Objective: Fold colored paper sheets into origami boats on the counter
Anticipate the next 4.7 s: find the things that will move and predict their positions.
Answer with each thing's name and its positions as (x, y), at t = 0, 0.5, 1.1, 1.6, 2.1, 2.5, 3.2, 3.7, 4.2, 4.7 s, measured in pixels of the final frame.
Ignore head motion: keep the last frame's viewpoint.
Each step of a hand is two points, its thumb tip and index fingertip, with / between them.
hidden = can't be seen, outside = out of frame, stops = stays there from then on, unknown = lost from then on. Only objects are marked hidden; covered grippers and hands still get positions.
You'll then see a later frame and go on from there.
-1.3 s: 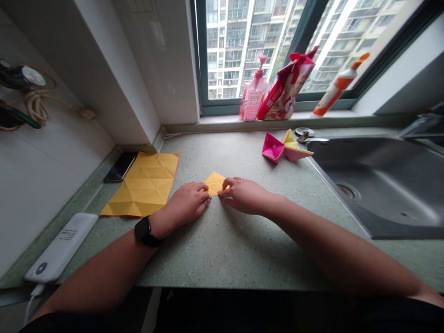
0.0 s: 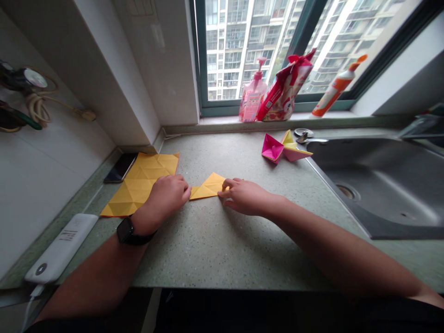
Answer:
folded yellow origami paper: (210, 188) (214, 187) (220, 184) (213, 191) (216, 192) (214, 187) (217, 187) (216, 185) stops
left hand: (188, 190)/(184, 196) (191, 194)/(197, 196) (194, 193)/(204, 195) (205, 200)/(210, 202) (213, 204)/(215, 206) (214, 200)/(218, 200) (216, 201)/(225, 196) (217, 207)/(225, 199) (221, 212)/(229, 200) (224, 214)/(229, 199)
right hand: (226, 203)/(219, 200) (233, 205)/(230, 202) (237, 197)/(239, 191) (228, 192)/(218, 182) (225, 188)/(217, 176) (229, 178)/(224, 177) (227, 202)/(226, 201) (232, 192)/(232, 194) stops

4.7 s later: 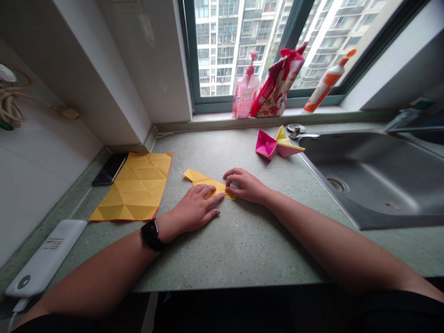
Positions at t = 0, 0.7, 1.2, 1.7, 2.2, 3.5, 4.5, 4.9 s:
left hand: (220, 213)/(224, 197) (221, 213)/(221, 202) (221, 215)/(221, 201) (200, 191)/(200, 177) (201, 193)/(198, 173) (192, 184)/(193, 188) (211, 199)/(216, 192) (211, 198)/(215, 193)
right hand: (226, 190)/(226, 191) (220, 195)/(217, 180) (230, 192)/(224, 176) (235, 189)/(227, 175) (238, 178)/(233, 184) (230, 186)/(225, 188) (224, 203)/(214, 200) (223, 205)/(213, 202)

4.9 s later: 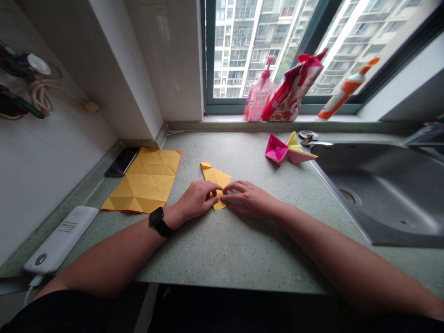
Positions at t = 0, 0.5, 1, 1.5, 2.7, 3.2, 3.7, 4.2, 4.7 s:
folded yellow origami paper: (217, 181) (217, 182) (216, 183) (216, 183) (233, 194) (234, 193) (234, 173) (243, 182) (242, 170)
left hand: (218, 198)/(222, 193) (219, 202)/(222, 203) (217, 216)/(215, 214) (216, 219)/(215, 217) (220, 222)/(226, 226) (221, 219)/(227, 224) (222, 201)/(219, 198) (216, 195)/(215, 199) (202, 177)/(205, 164)
right hand: (229, 206)/(219, 202) (229, 204)/(219, 201) (229, 204)/(220, 201) (226, 214)/(218, 206) (244, 174)/(241, 170) (239, 183)/(237, 175) (243, 181)/(244, 160) (257, 176)/(249, 163) (251, 179)/(246, 176)

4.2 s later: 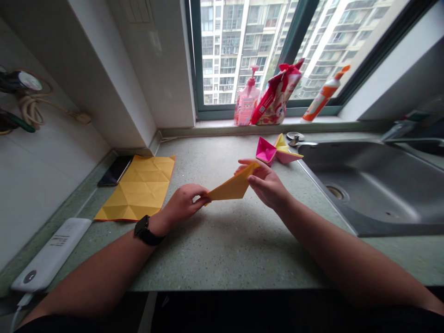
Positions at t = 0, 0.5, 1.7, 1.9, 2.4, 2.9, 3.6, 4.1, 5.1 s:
folded yellow origami paper: (234, 185) (232, 173) (221, 187) stops
left hand: (209, 199)/(209, 202) (194, 182)/(197, 169) (213, 211)/(221, 214) (214, 213)/(219, 217) (213, 214)/(216, 213) (214, 220)/(222, 214) (216, 228)/(216, 223) (214, 227)/(216, 224) (210, 214)/(208, 215)
right hand: (245, 178)/(239, 166) (241, 181)/(235, 179) (223, 206)/(222, 210) (223, 206)/(222, 211) (222, 205)/(221, 208) (223, 203)/(221, 203) (219, 209)/(220, 202) (219, 209)/(221, 200) (230, 192)/(229, 189)

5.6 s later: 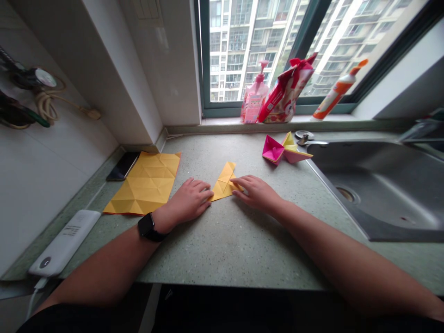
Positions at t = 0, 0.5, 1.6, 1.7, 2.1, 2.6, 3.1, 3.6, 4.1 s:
folded yellow origami paper: (224, 184) (219, 187) (221, 196) (219, 196) (215, 190) (217, 194) (219, 194) (215, 190) (214, 188)
left hand: (210, 202)/(212, 198) (192, 191)/(201, 183) (209, 197)/(209, 188) (207, 196)/(207, 187) (198, 188)/(204, 182) (209, 198)/(213, 186) (213, 200)/(217, 188) (217, 205)/(231, 203) (217, 208)/(235, 206)
right hand: (233, 192)/(229, 184) (235, 195)/(224, 187) (237, 189)/(233, 192) (235, 191)/(229, 191) (239, 189)/(238, 193) (236, 198)/(235, 200) (236, 203)/(237, 206) (232, 199)/(235, 202) (231, 195)/(232, 198)

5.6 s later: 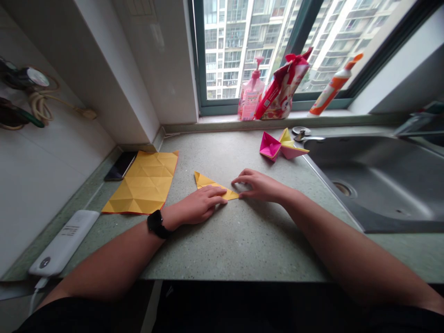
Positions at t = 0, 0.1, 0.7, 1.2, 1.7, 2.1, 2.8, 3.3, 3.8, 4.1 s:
folded yellow origami paper: (213, 186) (213, 186) (212, 186) (217, 193) (221, 197) (226, 203) (226, 199) (228, 199) (222, 189) (219, 185)
left hand: (216, 206)/(228, 205) (216, 206)/(228, 206) (217, 205)/(228, 207) (208, 191)/(214, 186) (211, 199)/(212, 181) (218, 216)/(220, 189) (218, 212)/(221, 187) (217, 211)/(222, 185) (214, 200)/(215, 173) (216, 201)/(210, 165)
right hand: (238, 197)/(230, 187) (237, 198)/(230, 187) (231, 200)/(225, 181) (235, 186)/(230, 182) (233, 178)/(228, 182) (233, 173)/(225, 181) (231, 177)/(228, 179) (229, 184)/(226, 181) (228, 191)/(224, 173) (227, 192)/(223, 174)

